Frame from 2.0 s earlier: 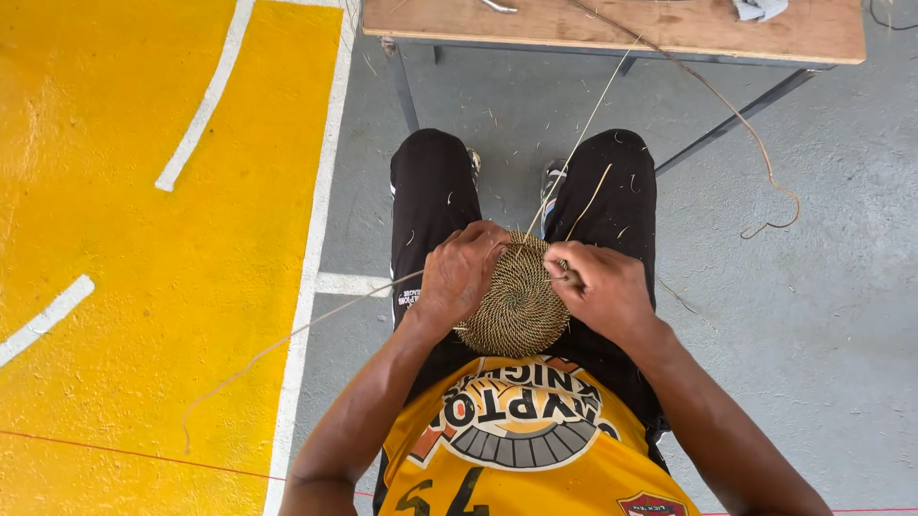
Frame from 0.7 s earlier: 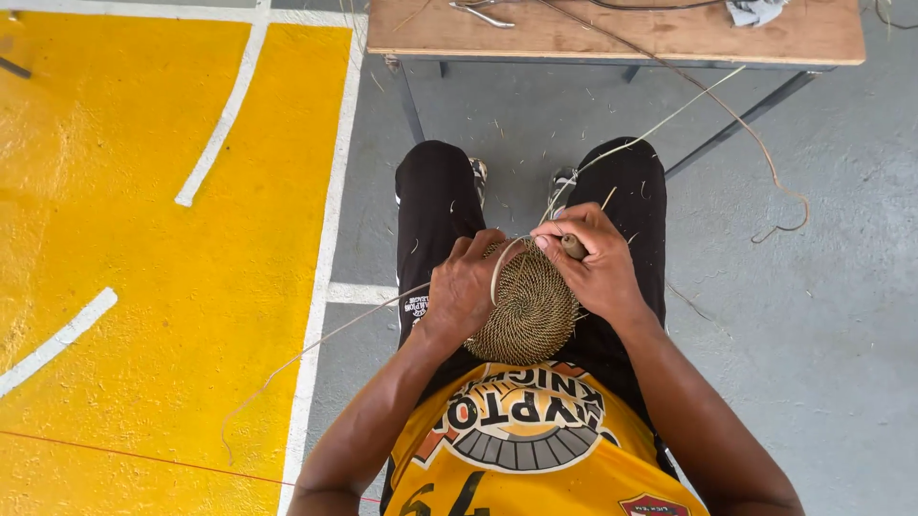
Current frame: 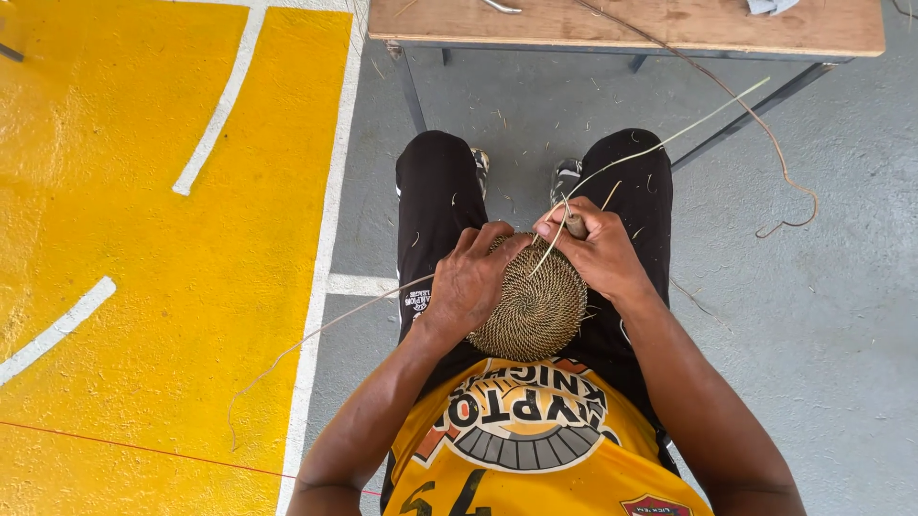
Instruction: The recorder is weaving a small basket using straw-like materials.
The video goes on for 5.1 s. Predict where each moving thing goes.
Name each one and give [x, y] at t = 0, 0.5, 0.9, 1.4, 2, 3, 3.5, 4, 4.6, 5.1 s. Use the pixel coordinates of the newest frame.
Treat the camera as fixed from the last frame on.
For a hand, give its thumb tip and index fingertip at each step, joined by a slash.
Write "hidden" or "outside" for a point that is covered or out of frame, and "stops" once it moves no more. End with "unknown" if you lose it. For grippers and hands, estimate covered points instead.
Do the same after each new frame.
wooden-handled awl: [575, 225] [575, 227] [570, 229] [573, 227] [577, 230] [605, 243] [605, 236] [602, 231] [591, 243] [587, 238]
pale straw weaving strand: [617, 163] [611, 175] [603, 179] [600, 184] [596, 188] [585, 197] [586, 202] [588, 199] [590, 212] [587, 215]
long thin brown core reed: [318, 331] [319, 329] [319, 327] [317, 321] [317, 317] [314, 310] [316, 318] [319, 314] [324, 333] [324, 330]
left hand: [492, 264]/[526, 239] [516, 255]/[512, 244] [516, 251]/[510, 244] [521, 254]/[514, 241] [521, 254]/[513, 243] [520, 247]/[520, 237] [507, 273]/[540, 244] [506, 275]/[539, 246] [513, 273]/[518, 260] [509, 274]/[521, 255]
right hand: [541, 229]/[540, 231] [540, 235]/[538, 236] [537, 240]/[535, 240] [537, 238]/[536, 235] [543, 243]/[540, 239] [565, 233]/[565, 220] [567, 235]/[566, 232] [565, 235]/[562, 236] [555, 248]/[551, 242] [551, 247]/[546, 241]

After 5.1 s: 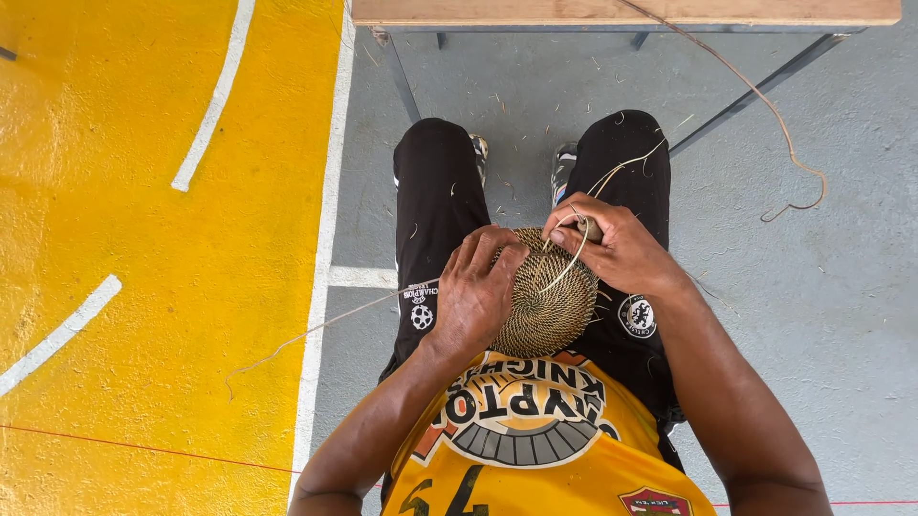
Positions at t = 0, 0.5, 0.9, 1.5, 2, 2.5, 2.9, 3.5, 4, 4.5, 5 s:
small round woven basket: [539, 294] [539, 294] [521, 278] [531, 243] [530, 240] stops
wooden-handled awl: [588, 228] [585, 226] [610, 228] [549, 244] [541, 246] [537, 247] [535, 247] [531, 248] [526, 245] stops
pale straw weaving strand: [588, 204] [575, 212] [507, 256] [515, 205] [514, 208] [512, 206] [511, 206] [510, 201] [505, 193] [508, 193] [510, 202]
long thin brown core reed: [323, 327] [320, 316] [303, 317] [377, 352] [393, 333] [404, 338] hidden hidden hidden hidden hidden
left hand: [510, 265]/[521, 247] [520, 254]/[518, 242] [500, 237]/[491, 231] [498, 220]/[491, 207] [496, 223]/[488, 210] [497, 228]/[488, 213] [499, 232]/[490, 217] [499, 227]/[489, 217] [496, 227]/[488, 215] [496, 230]/[491, 209] [493, 231]/[491, 200]
right hand: [551, 238]/[547, 232] [547, 237]/[544, 233] [592, 237]/[595, 207] [529, 239]/[531, 221] [524, 244]/[525, 227] [521, 248]/[525, 226] [519, 249]/[521, 227] [518, 251]/[514, 217] [518, 251]/[508, 216] [510, 255]/[509, 224] [511, 255]/[508, 222]

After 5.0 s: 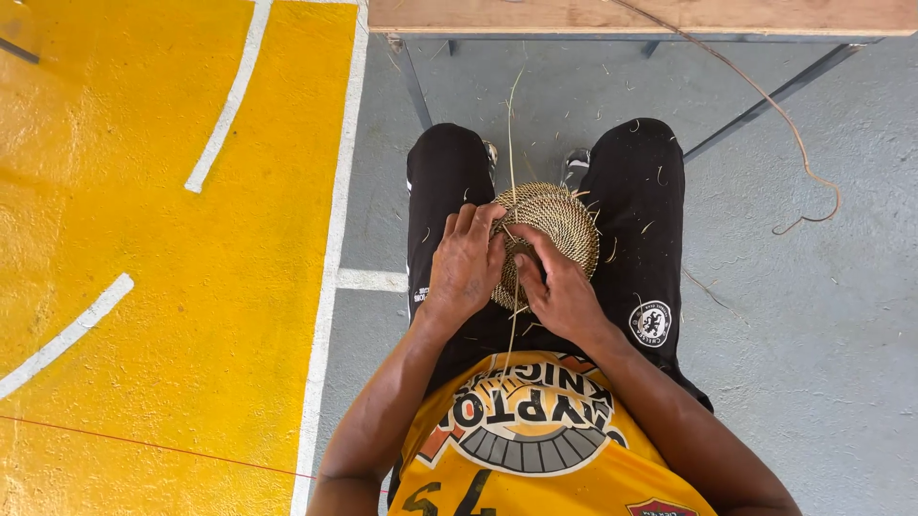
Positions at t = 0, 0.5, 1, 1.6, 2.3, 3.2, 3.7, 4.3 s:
small round woven basket: [541, 244] [525, 273] [529, 276] [533, 285] [541, 287] stops
wooden-handled awl: [526, 251] [566, 262] [610, 261] [729, 259] [637, 235] [598, 235] [600, 258] [637, 248]
pale straw weaving strand: [515, 208] [502, 287] [552, 197] [587, 241] [615, 318] [538, 279] [622, 361] [628, 373]
long thin brown core reed: hidden [321, 331] [311, 328] [315, 333] [330, 325] [329, 331] [326, 329] [330, 314]
left hand: [498, 237]/[496, 206] [508, 235]/[522, 219] [522, 227]/[518, 225] [516, 237]/[524, 225] [517, 261]/[544, 239] [519, 257]/[542, 239] [522, 253]/[531, 237] [531, 240]/[536, 229]
right hand: [516, 260]/[513, 228] [551, 260]/[553, 247] [516, 271]/[522, 265] [677, 224]/[662, 223] [592, 219]/[591, 207] [564, 227]/[562, 218] [558, 247]/[556, 236] [600, 240]/[600, 229]

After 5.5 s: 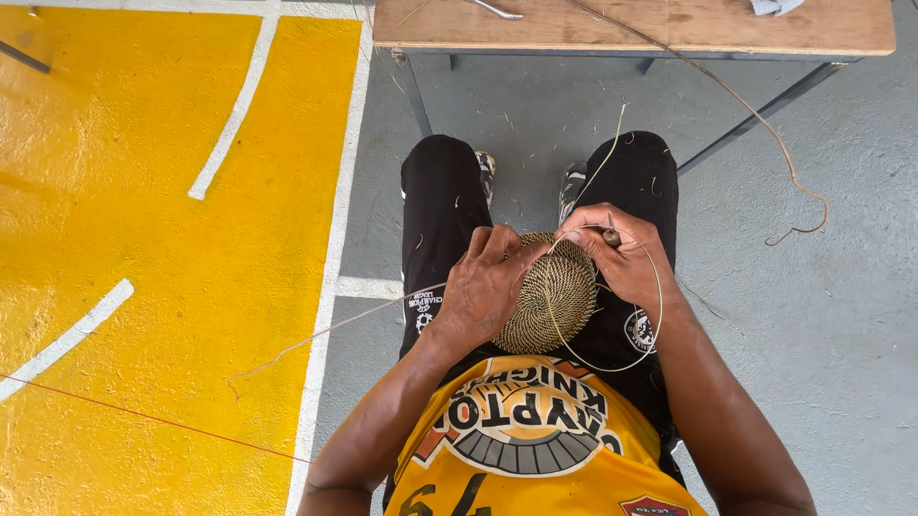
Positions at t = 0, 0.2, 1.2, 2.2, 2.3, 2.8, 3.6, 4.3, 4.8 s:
wooden-handled awl: [611, 236] [608, 235] [591, 239] [591, 242] [590, 242] [583, 245] hidden hidden [611, 276]
pale straw weaving strand: [631, 364] [631, 352] [635, 288] [632, 287] [623, 291] [584, 292] [522, 268] [529, 289] [601, 202]
left hand: [521, 269]/[547, 245] [527, 265]/[545, 244] [527, 261]/[525, 248] [527, 261]/[524, 247] [527, 260]/[524, 247] [525, 257]/[524, 244] [516, 248]/[518, 237] stops
right hand: [569, 235]/[567, 227] [567, 236]/[561, 229] [552, 246]/[551, 245] [553, 248]/[551, 247] [551, 249]/[550, 248] [544, 248]/[543, 236] [509, 346]/[505, 344] [526, 380]/[513, 376] [580, 267]/[575, 251]

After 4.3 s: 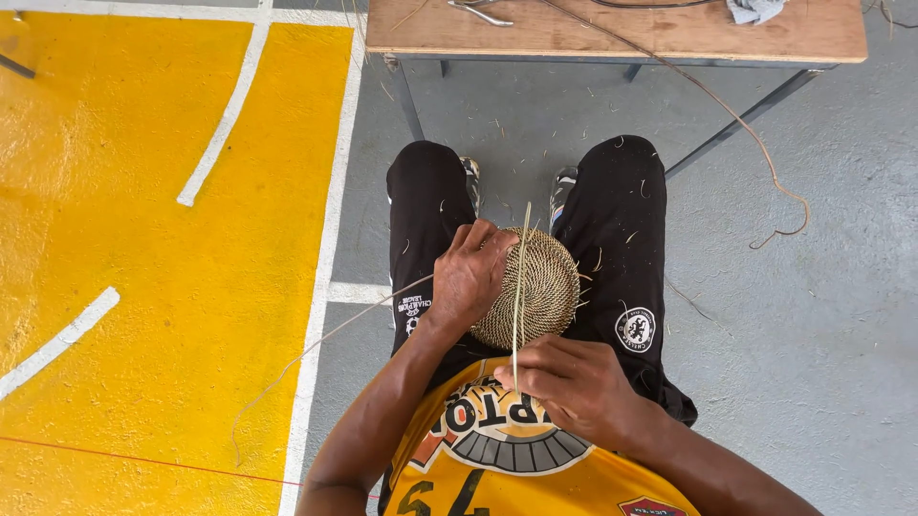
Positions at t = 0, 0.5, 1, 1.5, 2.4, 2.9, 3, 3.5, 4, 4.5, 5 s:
wooden-handled awl: hidden [599, 275] [550, 222] [530, 254] hidden hidden hidden [528, 312] [590, 237] [585, 242] [574, 245]
pale straw weaving strand: [519, 287] [589, 203] [611, 60] [622, 68] [595, 99] [600, 112] [569, 116] [544, 195] [577, 283] [607, 300] [593, 303]
left hand: [505, 249]/[512, 237] [500, 247]/[507, 237] [502, 246]/[508, 234] [502, 243]/[503, 236] [502, 233]/[498, 231] [502, 235]/[500, 233] [501, 237]/[500, 235] [505, 257]/[501, 238] [522, 262]/[521, 251] stops
right hand: [517, 377]/[504, 373] [569, 267]/[564, 250] [522, 223]/[523, 215] [524, 256]/[525, 241] [518, 279]/[519, 280] [522, 268]/[515, 269] [497, 306]/[500, 298] [476, 309]/[472, 291] [550, 229]/[550, 216] [549, 237]/[545, 227] [539, 248]/[527, 224]

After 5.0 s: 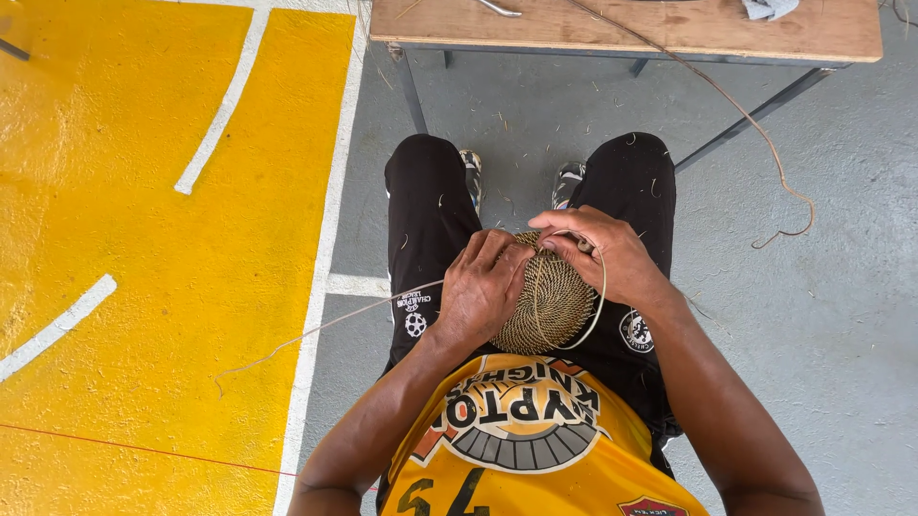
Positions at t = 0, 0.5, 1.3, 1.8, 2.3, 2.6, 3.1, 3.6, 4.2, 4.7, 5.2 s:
small round woven basket: [541, 294] [527, 289] [536, 284] [535, 282] [537, 285] [532, 296] [521, 295] [519, 294] [517, 318] [536, 298] [535, 297]
wooden-handled awl: [582, 245] [597, 259] hidden hidden hidden [592, 169] hidden hidden [531, 275] [576, 230] [587, 235]
pale straw weaving strand: [600, 304] [540, 205] [521, 259] [476, 200] [494, 219] [572, 78] [548, 122] [542, 129] [543, 199] [564, 257] [583, 267]
left hand: [525, 262]/[525, 251] [515, 243]/[519, 230] [521, 248]/[537, 234] [517, 243]/[516, 235] [515, 245]/[510, 243] [514, 250]/[520, 232] [511, 246]/[526, 227] [510, 243]/[524, 224] [502, 265]/[516, 247] [519, 262]/[534, 234] [521, 259]/[531, 235]
right hand: [547, 247]/[535, 222] [577, 233]/[573, 229] [527, 325]/[515, 332] [522, 311]/[504, 300] [519, 327]/[501, 324] [556, 153]/[545, 147] [533, 257]/[536, 248] [524, 273]/[525, 253] [485, 268]/[480, 241] [546, 218]/[541, 208] [550, 230]/[548, 219]

